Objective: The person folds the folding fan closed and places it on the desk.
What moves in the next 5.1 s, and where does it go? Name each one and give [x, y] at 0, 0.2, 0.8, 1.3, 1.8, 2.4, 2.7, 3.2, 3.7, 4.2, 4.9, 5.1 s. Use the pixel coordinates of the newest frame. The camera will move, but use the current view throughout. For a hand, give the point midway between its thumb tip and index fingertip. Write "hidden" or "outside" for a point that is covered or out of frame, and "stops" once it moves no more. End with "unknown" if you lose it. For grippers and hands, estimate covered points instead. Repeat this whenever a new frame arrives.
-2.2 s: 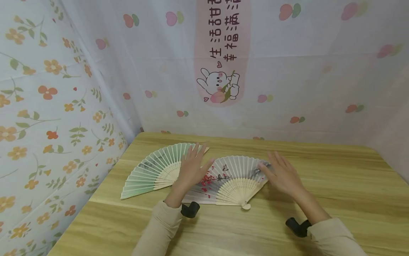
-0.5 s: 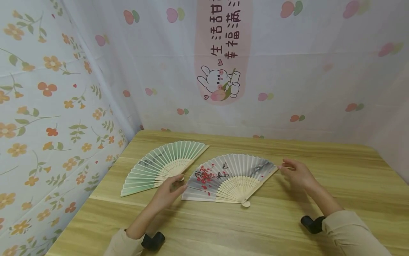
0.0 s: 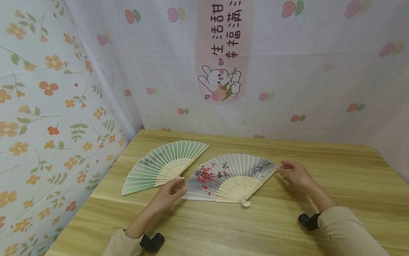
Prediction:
left hand: [187, 185] [187, 187] [186, 191] [186, 194] [186, 194] [186, 197] [185, 196] [184, 195] [184, 193] [184, 193] [184, 190] [182, 188]
right hand: [283, 165] [282, 166] [281, 167] [281, 168] [280, 167] [281, 167] [282, 167] [282, 167] [283, 168] [286, 169] [291, 170] [292, 170]

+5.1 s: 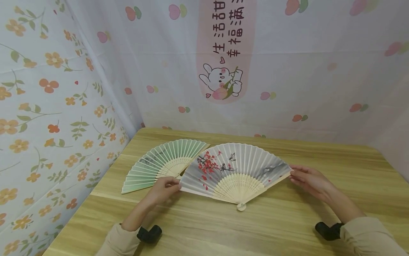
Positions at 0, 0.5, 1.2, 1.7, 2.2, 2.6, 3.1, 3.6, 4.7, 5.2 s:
white folding fan with red blossoms: [236, 173] [236, 169] [239, 161] [241, 159] [240, 154] [240, 153] [239, 155] [240, 157] [238, 158] [239, 160]
left hand: [182, 187] [181, 178] [181, 163] [183, 157] [182, 152] [182, 151] [183, 151] [186, 149] [187, 147] [190, 146]
right hand: [294, 170] [298, 170] [306, 167] [308, 168] [309, 165] [310, 164] [306, 163] [305, 163] [298, 159] [297, 158]

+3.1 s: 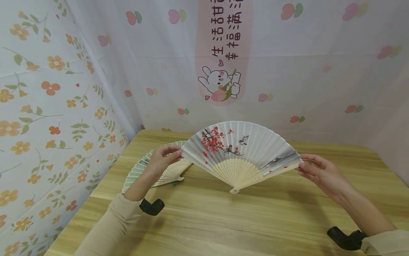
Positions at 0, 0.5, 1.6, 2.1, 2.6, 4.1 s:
white folding fan with red blossoms: [238, 155] [239, 157] [237, 157] [238, 159] [238, 162] [237, 165]
left hand: [183, 151] [186, 150] [187, 147] [190, 146] [193, 149] [201, 148]
right hand: [303, 162] [302, 161] [296, 157] [294, 157] [292, 157] [282, 156]

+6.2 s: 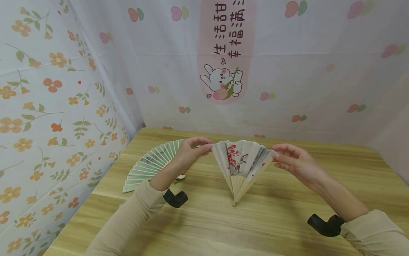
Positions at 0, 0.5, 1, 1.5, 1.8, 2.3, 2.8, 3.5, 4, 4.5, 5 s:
white folding fan with red blossoms: [240, 169] [241, 169] [239, 171] [240, 173] [240, 175] [240, 175] [239, 174] [235, 174] stops
left hand: [214, 145] [216, 145] [218, 145] [220, 145] [222, 148] [224, 149] [224, 148] stops
right hand: [276, 153] [274, 152] [269, 153] [268, 153] [266, 154] [265, 153] [265, 152] [259, 152] [256, 152] [254, 153] [253, 153]

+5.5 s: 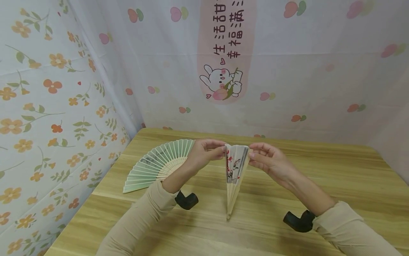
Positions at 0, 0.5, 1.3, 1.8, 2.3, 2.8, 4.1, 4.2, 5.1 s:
left hand: [228, 148] [230, 149] [231, 150] [231, 149] [232, 149] [234, 150] [235, 149] stops

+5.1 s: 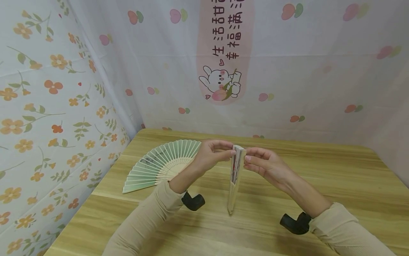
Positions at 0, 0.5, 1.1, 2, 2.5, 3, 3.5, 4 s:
white folding fan with red blossoms: [235, 178] [234, 179] [234, 180] [244, 180] [249, 178] [254, 178] [261, 180] [261, 182]
left hand: [237, 151] [237, 151] [239, 151] [246, 148] [251, 145] [252, 146] [258, 152] [259, 155]
right hand: [247, 156] [249, 156] [249, 154] [256, 151] [259, 148] [260, 148] [265, 150] [264, 155]

